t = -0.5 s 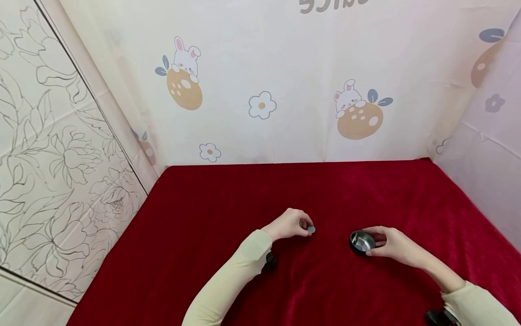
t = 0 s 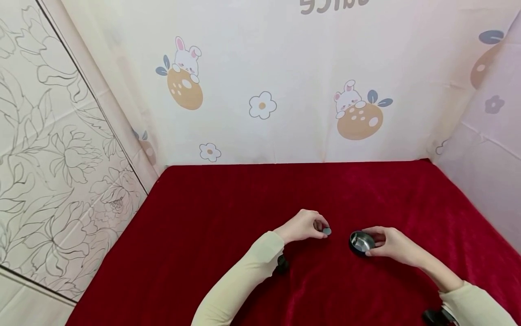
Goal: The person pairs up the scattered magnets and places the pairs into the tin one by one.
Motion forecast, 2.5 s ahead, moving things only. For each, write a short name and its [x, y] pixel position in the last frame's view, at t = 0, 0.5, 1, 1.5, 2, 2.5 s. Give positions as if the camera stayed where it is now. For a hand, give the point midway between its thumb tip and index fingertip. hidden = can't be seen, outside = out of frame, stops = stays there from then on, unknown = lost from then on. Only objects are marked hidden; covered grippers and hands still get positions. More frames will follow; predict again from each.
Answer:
pair of small round gray magnets: [326, 231] [340, 235] [353, 239] [357, 238] [362, 238] hidden
left hand: [336, 234] [351, 238] [362, 241] [368, 241] [373, 240] [366, 239]

